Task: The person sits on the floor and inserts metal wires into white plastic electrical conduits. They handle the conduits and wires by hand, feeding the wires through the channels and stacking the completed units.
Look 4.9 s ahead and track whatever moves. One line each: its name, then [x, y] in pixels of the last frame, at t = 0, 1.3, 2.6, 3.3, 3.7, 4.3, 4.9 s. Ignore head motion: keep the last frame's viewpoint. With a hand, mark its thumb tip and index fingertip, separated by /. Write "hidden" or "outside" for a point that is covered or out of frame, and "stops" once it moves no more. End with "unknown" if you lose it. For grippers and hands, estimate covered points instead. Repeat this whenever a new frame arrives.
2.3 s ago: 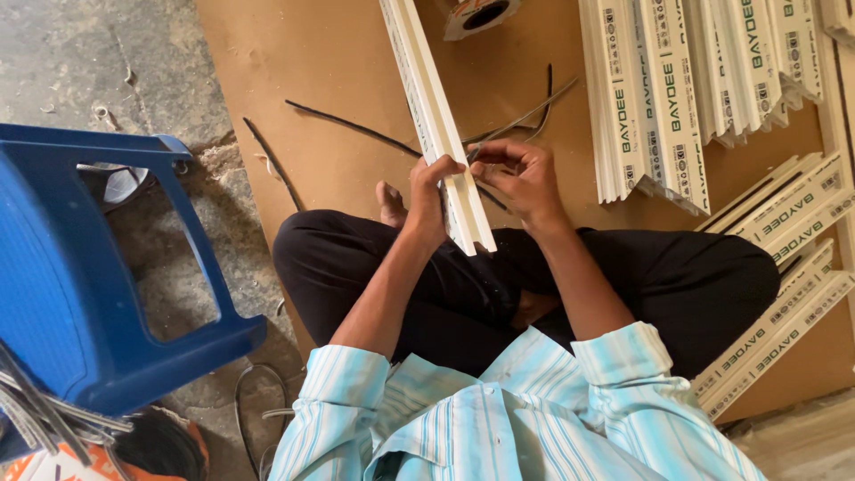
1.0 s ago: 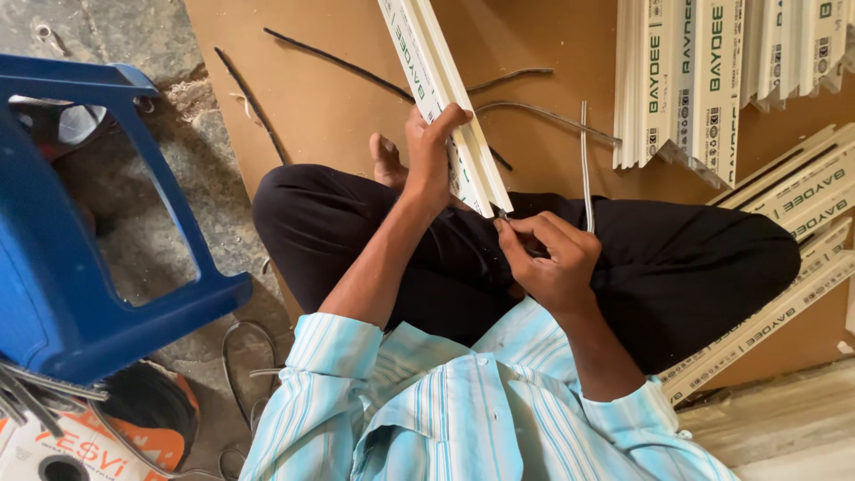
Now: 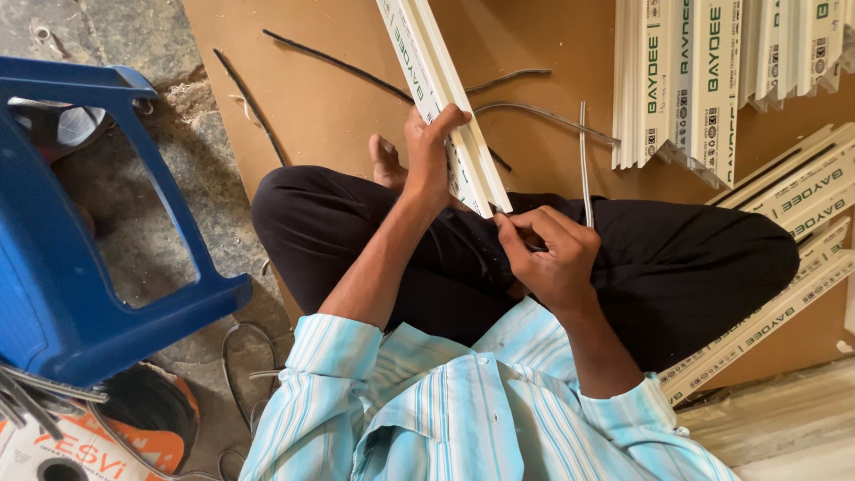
white plastic channel profile: [432, 88] [430, 83] [417, 68] [421, 67] [419, 53] [417, 49] [413, 38]
gray flexible strip: [589, 224] [563, 249] [522, 226] [498, 206] [486, 176] [451, 98] [424, 44]
left hand: [458, 114]/[454, 107] [465, 111]/[445, 103] [435, 95]/[445, 95] [436, 94]/[444, 91] [420, 97]/[438, 89] [426, 87]/[442, 88] [420, 88]/[441, 83]
right hand: [502, 216]/[510, 223] [496, 180]/[497, 165] [452, 97]/[460, 90] [465, 115]/[475, 104] [444, 74]/[452, 65] [447, 85]/[460, 80] [428, 33]/[448, 37]

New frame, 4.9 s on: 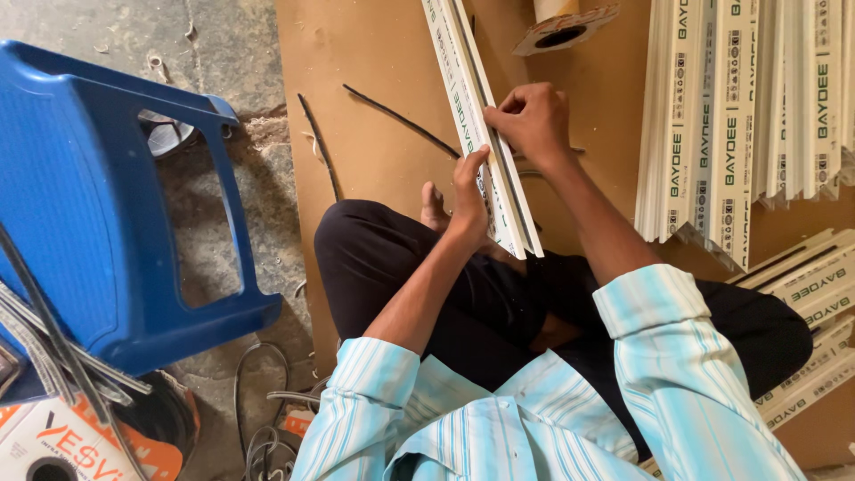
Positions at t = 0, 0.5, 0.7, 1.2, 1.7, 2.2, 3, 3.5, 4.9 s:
white plastic channel profile: [473, 112] [472, 115] [472, 116] [470, 113] [471, 118] [457, 117] [453, 126] [453, 116] [475, 105]
gray flexible strip: [482, 118] [479, 117] [480, 119] [478, 113] [479, 118] [465, 119] hidden hidden hidden
gray flexible strip: hidden hidden hidden hidden hidden [590, 189] [608, 185] [603, 184] [621, 241]
left hand: [473, 153]/[489, 151] [455, 165]/[483, 148] [463, 159]/[484, 148] [468, 158]/[485, 153] [474, 160]/[486, 160] [465, 160]/[480, 148] [468, 149]/[481, 141] [464, 153]/[481, 129] [489, 128]/[506, 101]
right hand: [488, 110]/[503, 115] [483, 103]/[501, 114] [479, 102]/[501, 114] [477, 96]/[497, 112] [531, 132]/[533, 145] [569, 199]/[582, 180] [475, 237]/[468, 221] [573, 188]/[572, 183] [543, 278]/[543, 261]

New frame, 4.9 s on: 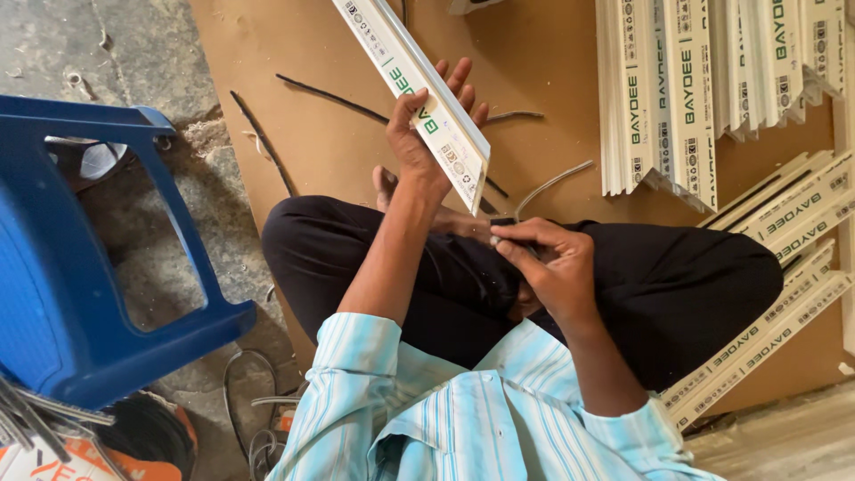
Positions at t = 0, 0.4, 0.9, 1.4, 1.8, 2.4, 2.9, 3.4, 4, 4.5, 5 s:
right hand: [501, 246]/[498, 229] [485, 225]/[489, 217] [487, 221]/[493, 220] [488, 220]/[494, 219] [486, 221]/[492, 218] [488, 220]/[494, 219] [489, 219]/[495, 218] [488, 219]/[495, 220] [490, 220]/[497, 221] [489, 219]/[496, 220] [478, 214]/[484, 214]

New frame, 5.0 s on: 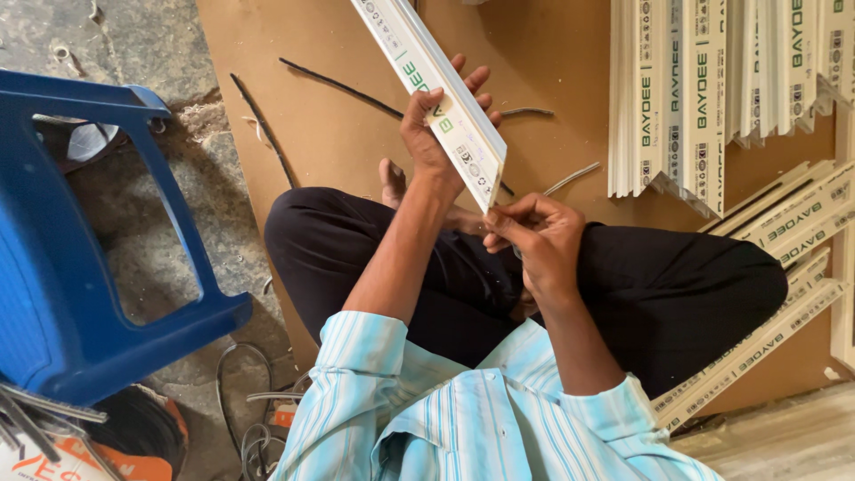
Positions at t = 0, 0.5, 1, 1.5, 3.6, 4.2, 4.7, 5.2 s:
white plastic channel profile: [423, 73] [421, 72] [422, 75] [425, 74] [388, 55] [484, 97] [527, 136] [511, 132]
gray flexible strip: [545, 195] [538, 252] [530, 249] [518, 257] hidden [572, 214] [560, 186] [513, 153]
left hand: [437, 95]/[460, 58] [436, 94]/[462, 58] [438, 95]/[464, 60] [447, 90]/[466, 71] [500, 126]/[493, 105] [488, 113]/[498, 126] [521, 139]/[514, 131] [510, 141]/[515, 140]
right hand: [490, 212]/[496, 213] [507, 220]/[506, 209] [499, 201]/[504, 198] [529, 174]/[519, 169] [439, 124]/[426, 115] [582, 181]/[557, 175] [619, 199]/[585, 202] [595, 207]/[566, 195]

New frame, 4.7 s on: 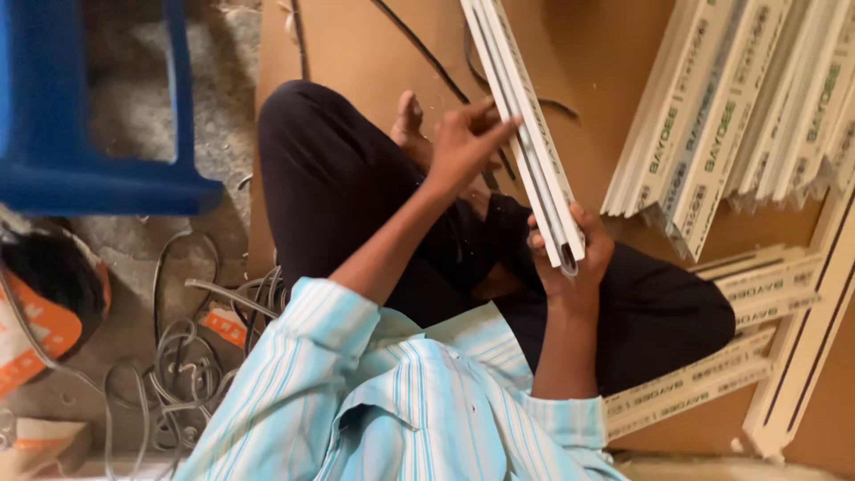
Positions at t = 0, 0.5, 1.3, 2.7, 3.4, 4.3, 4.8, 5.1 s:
white plastic channel profile: [518, 120] [505, 109] [498, 104] [498, 126] [517, 136] [582, 220] [542, 175] [532, 117]
gray flexible strip: [533, 180] [501, 133] [487, 107] [494, 129] hidden hidden hidden hidden
left hand: [512, 121]/[509, 114] [501, 120]/[507, 122] [477, 60]/[475, 94] [494, 102]/[530, 118] [532, 202]/[540, 177] [570, 225]/[568, 191] [568, 208]/[557, 177] [550, 192]/[534, 170]
right hand: [580, 207]/[549, 201] [556, 205]/[534, 189] [551, 214]/[533, 192] [538, 261]/[511, 232] [451, 295]/[556, 250] [508, 414]/[549, 321] [475, 346]/[555, 289] [472, 320]/[553, 273]

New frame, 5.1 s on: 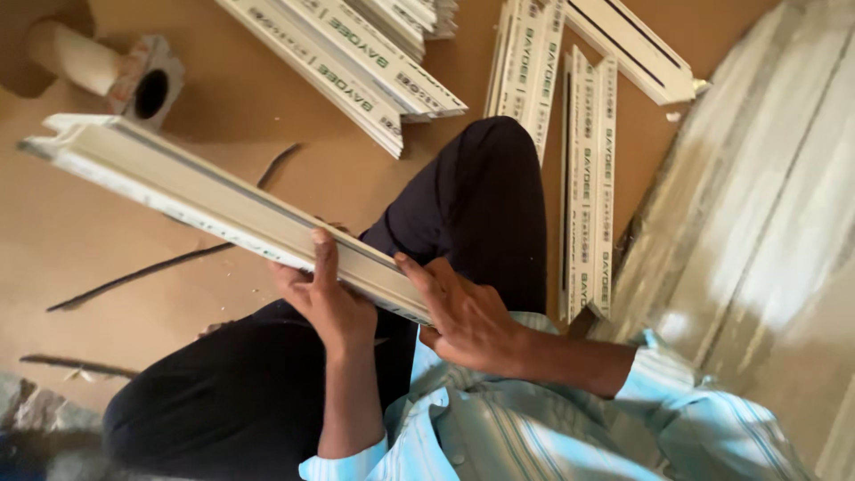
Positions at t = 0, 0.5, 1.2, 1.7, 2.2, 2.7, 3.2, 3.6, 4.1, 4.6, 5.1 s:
white plastic channel profile: [247, 220] [642, 143] [608, 168] [602, 162] [595, 166] stops
left hand: [323, 233]/[303, 231] [328, 221]/[319, 193] [313, 209]/[305, 193] [312, 207]/[303, 192] [309, 208]/[301, 194] [305, 210]/[297, 195] [305, 210]/[297, 196] [302, 211]/[296, 198] stops
right hand: [425, 332]/[405, 252] [610, 212]/[644, 161] [592, 237]/[619, 207] [574, 226]/[619, 200] [570, 221]/[609, 212] [571, 220]/[605, 214] [571, 220]/[605, 216] [572, 220]/[606, 215] [571, 210]/[638, 175] [569, 209]/[632, 171] [563, 208]/[632, 172]

